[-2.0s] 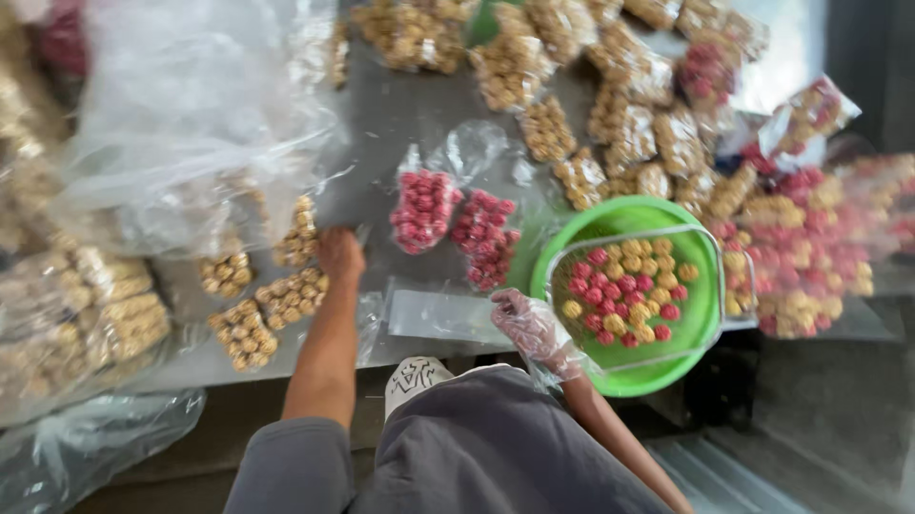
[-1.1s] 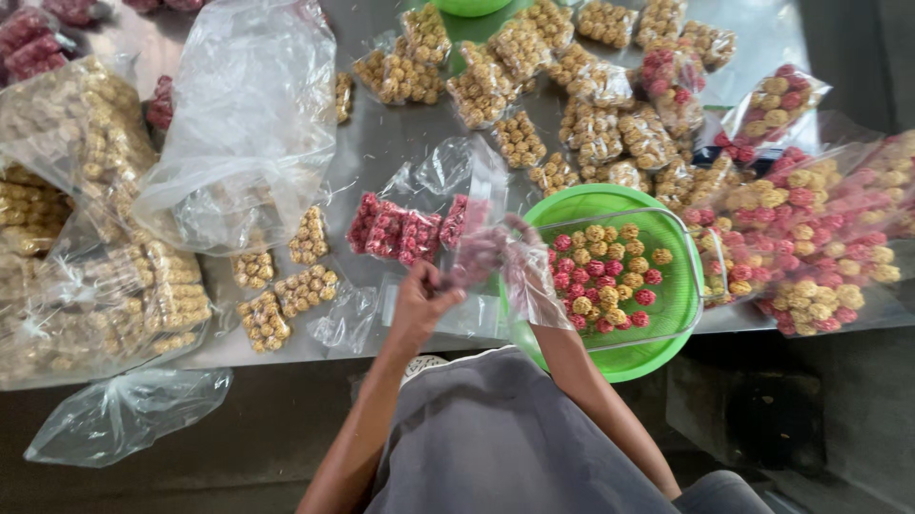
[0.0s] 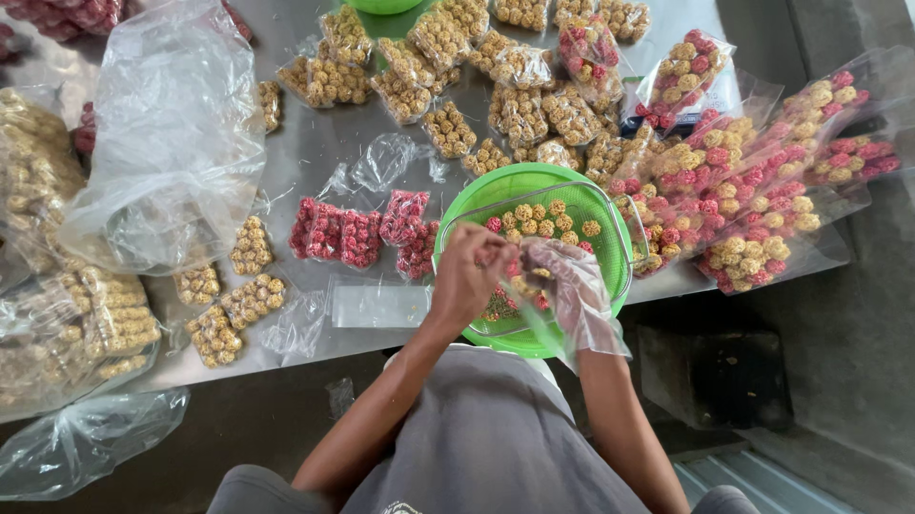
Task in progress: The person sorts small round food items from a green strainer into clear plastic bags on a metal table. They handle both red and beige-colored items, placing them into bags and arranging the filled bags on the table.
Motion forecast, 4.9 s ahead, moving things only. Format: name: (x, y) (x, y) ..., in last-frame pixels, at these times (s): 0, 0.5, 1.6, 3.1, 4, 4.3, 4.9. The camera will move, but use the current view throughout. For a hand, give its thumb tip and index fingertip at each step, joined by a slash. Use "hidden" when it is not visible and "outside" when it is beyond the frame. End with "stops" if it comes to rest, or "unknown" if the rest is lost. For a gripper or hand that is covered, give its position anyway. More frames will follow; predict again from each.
clear plastic bag for mixed snack balls: (529, 303) (535, 313) (517, 275) (499, 267) (494, 260) (506, 258) (486, 264)
left hand: (512, 253)/(501, 246) (515, 262)/(518, 241) (500, 248)/(507, 239) (484, 302)/(478, 234) (495, 301)/(478, 230) (505, 295)/(494, 219) (486, 283)/(470, 223)
right hand: (536, 251)/(526, 244) (533, 263)/(524, 258) (539, 262)/(541, 264) (488, 285)/(509, 235) (517, 265)/(520, 257) (546, 258)/(545, 240) (497, 303)/(526, 252)

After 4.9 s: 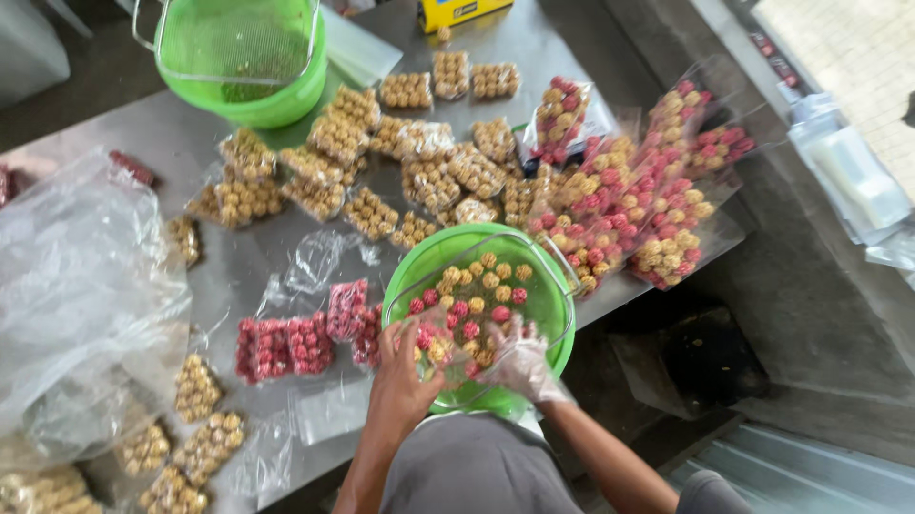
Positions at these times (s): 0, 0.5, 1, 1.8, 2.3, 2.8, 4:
clear plastic bag for mixed snack balls: (440, 350) (431, 361) (429, 348) (436, 351) (443, 351) (421, 345) (436, 333)
left hand: (442, 370)/(412, 318) (442, 389)/(406, 324) (456, 389)/(415, 320) (446, 380)/(410, 320) (444, 375)/(418, 318) (432, 365)/(417, 316) (434, 365)/(417, 306)
right hand: (479, 378)/(492, 320) (476, 354)/(474, 336) (429, 362)/(428, 336) (455, 354)/(472, 318) (480, 313)/(475, 302) (439, 341)/(434, 319) (464, 317)/(458, 295)

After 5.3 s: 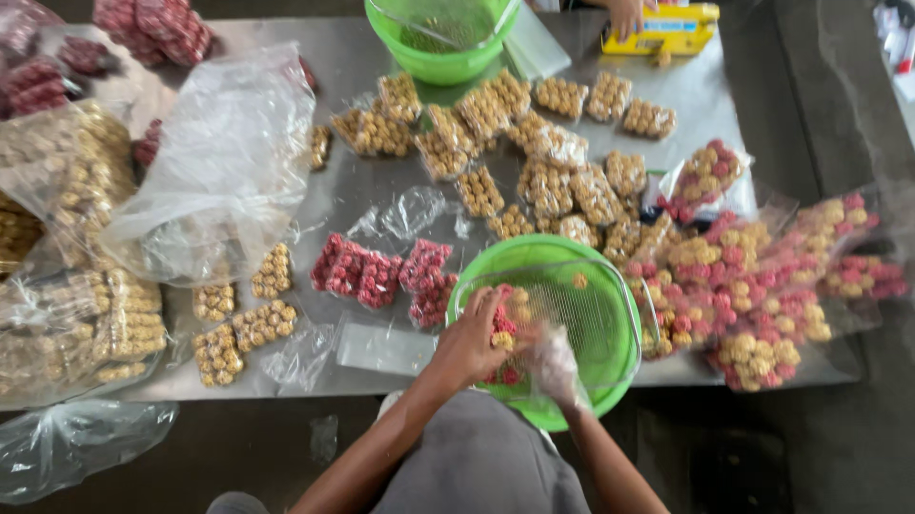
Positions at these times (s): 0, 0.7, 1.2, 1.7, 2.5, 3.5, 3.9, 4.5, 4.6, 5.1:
clear plastic bag for mixed snack balls: (508, 321) (522, 316) (527, 319) (534, 330) (531, 313) (530, 334) (528, 327) (520, 333) (521, 336) (521, 326)
left hand: (509, 350)/(495, 286) (499, 334)/(507, 282) (507, 338)/(518, 283) (529, 358)/(525, 291) (526, 344)/(505, 286) (515, 362)/(504, 301) (507, 348)/(504, 295) (517, 369)/(515, 304) (516, 366)/(514, 305) (506, 333)/(507, 297)
right hand: (526, 338)/(527, 326) (548, 302)/(540, 293) (515, 369)/(510, 344) (555, 328)/(574, 293) (523, 397)/(522, 376) (596, 358)/(597, 355) (575, 321)/(569, 306) (538, 397)/(529, 374) (562, 368)/(556, 339) (505, 361)/(505, 343)

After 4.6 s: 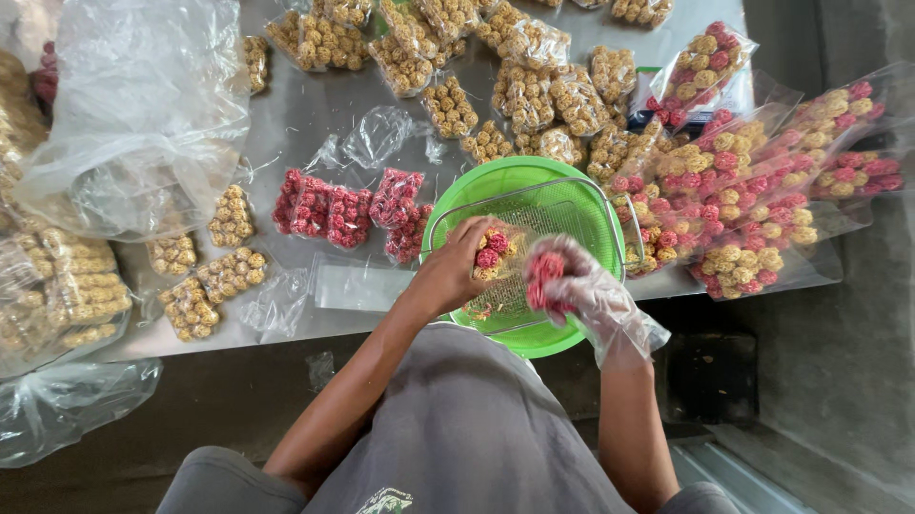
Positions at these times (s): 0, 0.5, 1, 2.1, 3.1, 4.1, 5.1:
clear plastic bag for mixed snack balls: (496, 253) (498, 243) (579, 129) (608, 159) stops
small packet of red snack balls: (396, 197) (396, 197) (396, 197) (419, 227) (481, 272) (503, 329) (539, 318)
small packet of beige snack balls: (449, 107) (449, 107) (449, 107) (464, 132) (483, 226) (494, 293) hidden
left hand: (491, 283)/(488, 216) (480, 250)/(480, 209) (388, 252)/(378, 230) (419, 237)/(400, 234) (482, 272)/(481, 254) (510, 302)/(499, 301) (538, 295)/(504, 334)
right hand: (543, 289)/(535, 256) (480, 281)/(480, 260) (613, 112)/(618, 116) (469, 153)/(484, 152) (509, 230)/(513, 232) (522, 311)/(511, 316) (560, 310)/(538, 303)

